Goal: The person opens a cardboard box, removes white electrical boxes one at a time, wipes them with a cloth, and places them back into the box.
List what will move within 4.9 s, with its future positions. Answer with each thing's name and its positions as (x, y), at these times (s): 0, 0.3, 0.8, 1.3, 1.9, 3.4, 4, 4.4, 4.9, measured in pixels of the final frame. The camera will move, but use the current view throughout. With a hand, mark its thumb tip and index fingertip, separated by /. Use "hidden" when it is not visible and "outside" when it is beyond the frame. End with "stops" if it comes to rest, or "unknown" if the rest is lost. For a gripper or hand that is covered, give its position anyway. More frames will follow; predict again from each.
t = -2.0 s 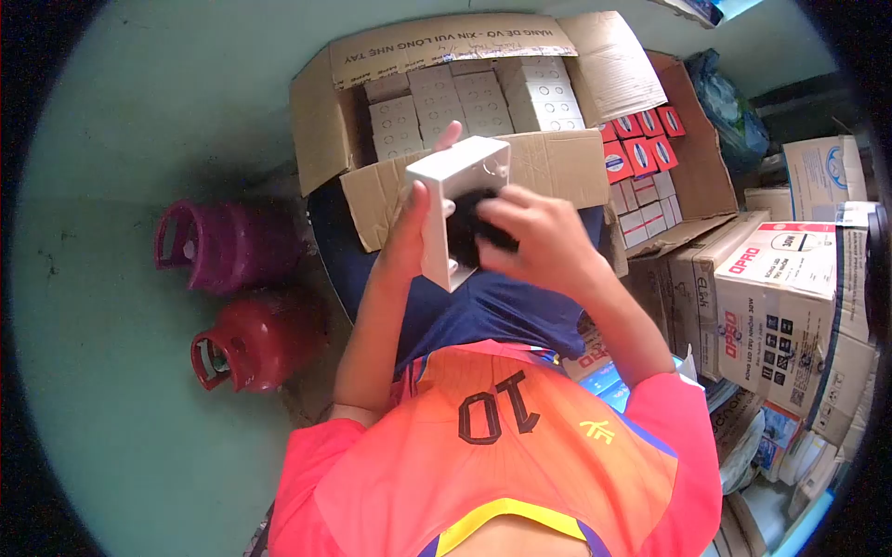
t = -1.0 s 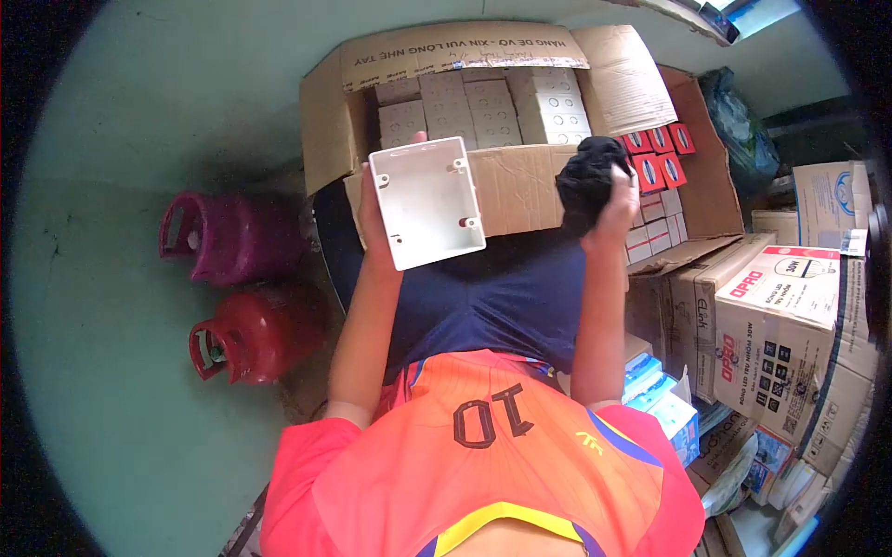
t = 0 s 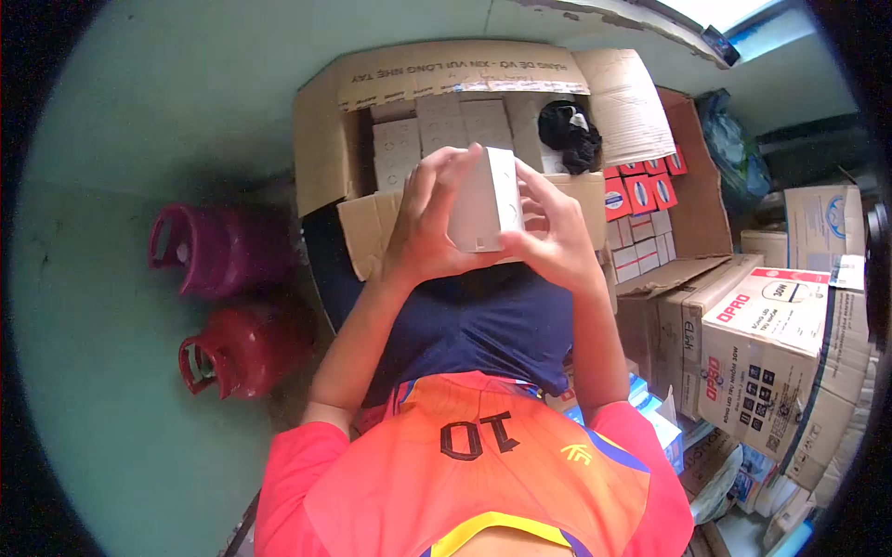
white plastic electrical box: (485, 199) (526, 193) (472, 147) (419, 99) (389, 93) (384, 91) hidden hidden hidden
white plastic electrical box: hidden hidden hidden hidden hidden hidden hidden (386, 108) (452, 163)
left hand: (509, 245)/(476, 147) (512, 192)/(512, 139) (421, 104)/(415, 114) (371, 71)/(358, 33) (362, 93)/(360, 75) (366, 80)/(361, 75) (366, 82)/(362, 76) (366, 80)/(361, 74) (452, 182)/(430, 168)
right hand: (495, 231)/(508, 162) (538, 216)/(565, 166) (512, 174)/(512, 114) (447, 116)/(440, 81) (396, 94)/(386, 75) (389, 142)/(393, 116) (369, 130)/(398, 106) (367, 116)/(408, 85) (462, 173)/(480, 123)

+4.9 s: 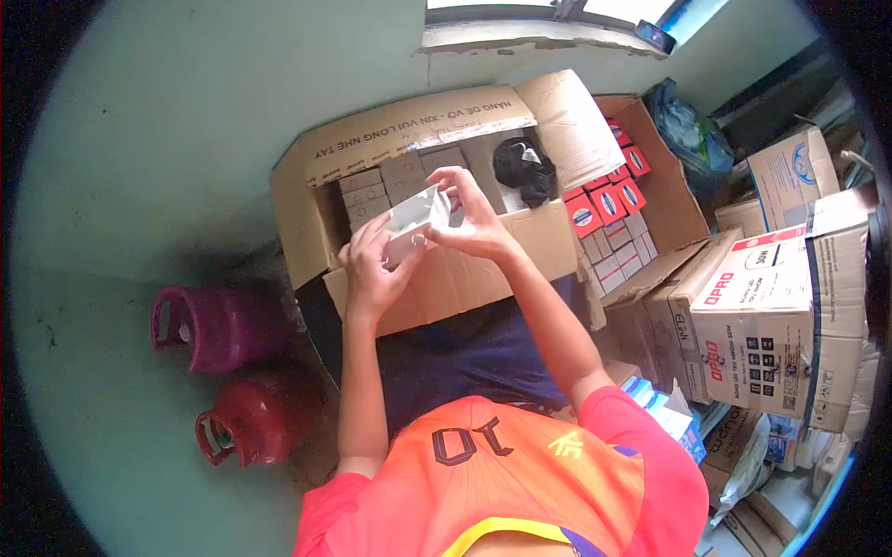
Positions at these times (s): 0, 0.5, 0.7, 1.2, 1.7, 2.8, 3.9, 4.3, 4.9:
white plastic electrical box: (415, 224) (428, 278) (428, 283) (459, 276) (450, 292) (449, 292) (486, 292) (498, 330) (492, 294)
black cloth: (525, 170) (513, 161) (511, 153) (509, 255) (459, 290) (470, 267) (511, 225) (471, 265) (451, 255)
left hand: (418, 242)/(398, 231) (411, 287)/(409, 284) (399, 284)/(412, 280) (410, 271)/(441, 268) (403, 275)/(437, 274) (405, 274)/(439, 284) (434, 275)/(463, 263) (474, 281)/(476, 265) (449, 271)/(463, 270)
right hand: (426, 232)/(434, 182) (517, 189)/(515, 146) (521, 169)/(522, 143) (504, 268)/(524, 244) (482, 307)/(484, 285) (481, 288)/(485, 267) (513, 259)/(508, 243) (536, 252)/(469, 261) (502, 292)/(531, 260)

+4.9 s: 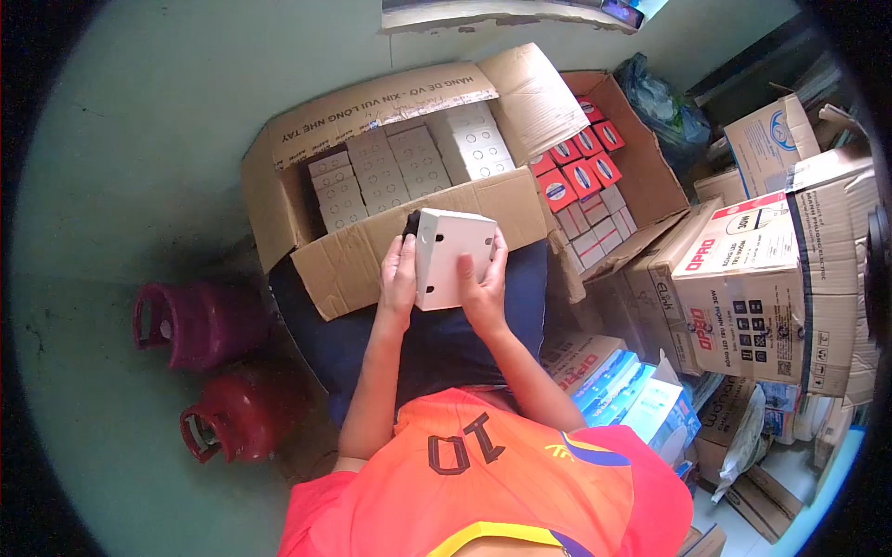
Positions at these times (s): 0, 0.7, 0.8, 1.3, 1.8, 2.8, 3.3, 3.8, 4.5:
white plastic electrical box: (454, 259) (445, 237) (458, 221) (445, 246) (464, 217) (457, 232) (462, 215) (463, 273) (449, 277)
black cloth: (414, 226) (390, 237) (390, 252) (408, 222) (430, 251) (430, 257) (435, 275) (398, 235) (391, 233)
left hand: (409, 238)/(425, 238) (390, 232)/(378, 236) (384, 248)/(372, 246) (418, 229)/(393, 225) (440, 255)/(415, 252) (442, 261)/(414, 257) (459, 248)/(437, 226) (400, 202)/(387, 208) (389, 209)/(370, 220)
right hand: (463, 254)/(494, 224) (487, 217)/(473, 198) (501, 207)/(483, 191) (490, 222)/(474, 205) (504, 206)/(485, 191) (503, 201)/(477, 190) (492, 232)/(495, 213) (493, 236)/(489, 209) (491, 227)/(476, 212)

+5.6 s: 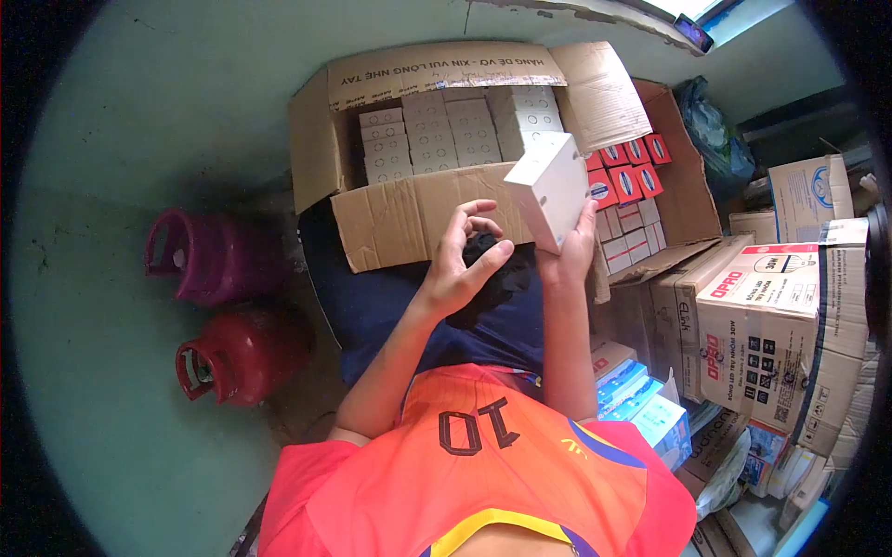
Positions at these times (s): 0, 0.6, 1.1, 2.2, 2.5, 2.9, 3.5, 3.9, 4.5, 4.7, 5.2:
white plastic electrical box: (549, 191) (479, 161) (480, 166) (481, 203) (418, 190) (477, 204) (486, 211) (477, 210) (486, 230) (486, 213) (448, 185)
black cloth: (498, 270) (491, 240) (490, 255) (527, 243) (555, 216) (515, 189) (539, 198) (556, 175) (536, 206) (534, 206) (467, 258)
left hand: (506, 247)/(491, 212) (479, 190)/(474, 182) (449, 184)/(478, 183) (411, 199)/(449, 198) (385, 190)/(420, 178) (439, 189)/(480, 177) (452, 186)/(495, 180) (435, 189)/(475, 184) (444, 185)/(462, 185) (449, 199)/(466, 196) (405, 171)/(448, 160)
right hand: (593, 204)/(571, 182) (523, 226)/(507, 203) (526, 225)/(507, 204) (521, 224)/(531, 187) (553, 205)/(604, 182) (492, 213)/(514, 188) (533, 205)/(561, 188) (552, 188)/(575, 175) (512, 215)/(533, 195) (503, 218)/(535, 195) (467, 264)/(479, 238)

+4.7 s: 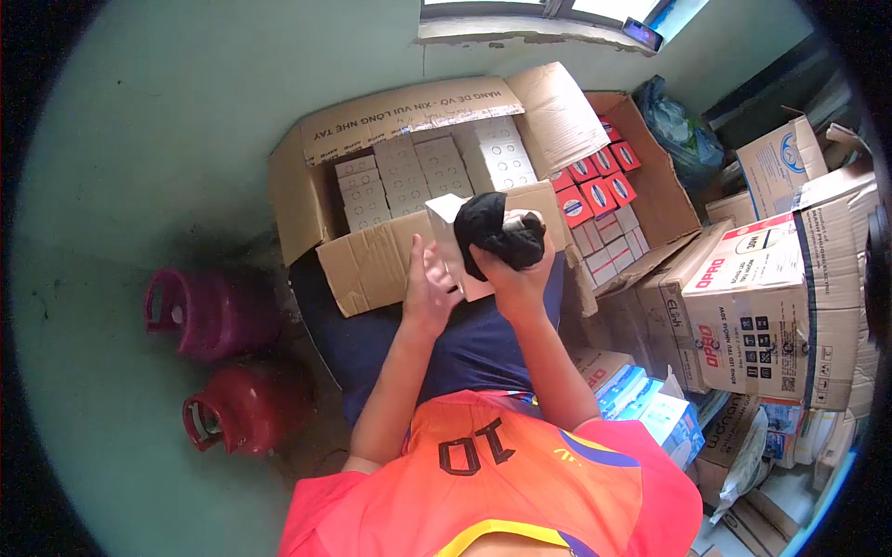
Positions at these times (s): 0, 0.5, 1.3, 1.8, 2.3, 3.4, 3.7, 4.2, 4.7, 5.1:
white plastic electrical box: (457, 246) (420, 226) (421, 246) (461, 273) (433, 281) (468, 283) (472, 255) (477, 258) (461, 235) (478, 234)
black cloth: (498, 234) (441, 290) (471, 235) (470, 206) (443, 220) (340, 237) (399, 244) (393, 229) (453, 253) (478, 260)
left hand: (423, 238)/(440, 233) (379, 217)/(418, 202) (378, 222)/(415, 212) (412, 232)/(449, 228) (379, 244)/(423, 226) (356, 251)/(346, 234) (421, 235)/(414, 240) (433, 234)/(413, 223) (474, 283)/(474, 253) (490, 291)/(482, 252)
right hand: (470, 249)/(497, 224) (443, 295)/(448, 271) (475, 251)/(483, 226) (480, 225)/(476, 207) (445, 275)/(443, 238) (488, 289)/(484, 250) (486, 262)/(490, 224) (495, 273)/(504, 229) (485, 274)/(501, 221) (502, 276)/(511, 235)

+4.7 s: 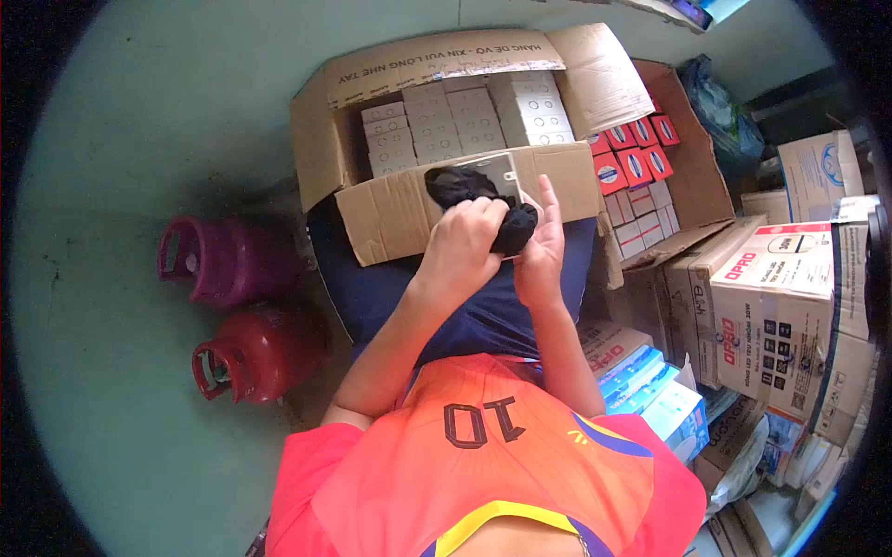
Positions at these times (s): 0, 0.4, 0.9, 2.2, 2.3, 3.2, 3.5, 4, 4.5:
white plastic electrical box: (491, 188) (510, 189) (476, 208) (456, 138) (456, 134) (374, 85) (372, 91) (369, 102) (367, 93)
black cloth: (481, 206) (508, 215) (400, 173) (373, 152) (368, 135) (340, 58) stops
left hand: (501, 240)/(504, 208) (518, 251)/(514, 207) (404, 189)/(402, 169) (373, 147)/(371, 146) (369, 126)/(366, 111) (348, 72)/(335, 55) stops
right hand: (514, 232)/(535, 177) (531, 236)/(545, 194) (511, 192)/(488, 195) (456, 153)/(488, 112) (455, 142)/(486, 111) (357, 100)/(390, 64) (359, 99)/(379, 65) (360, 106)/(376, 74) (371, 96)/(373, 75)

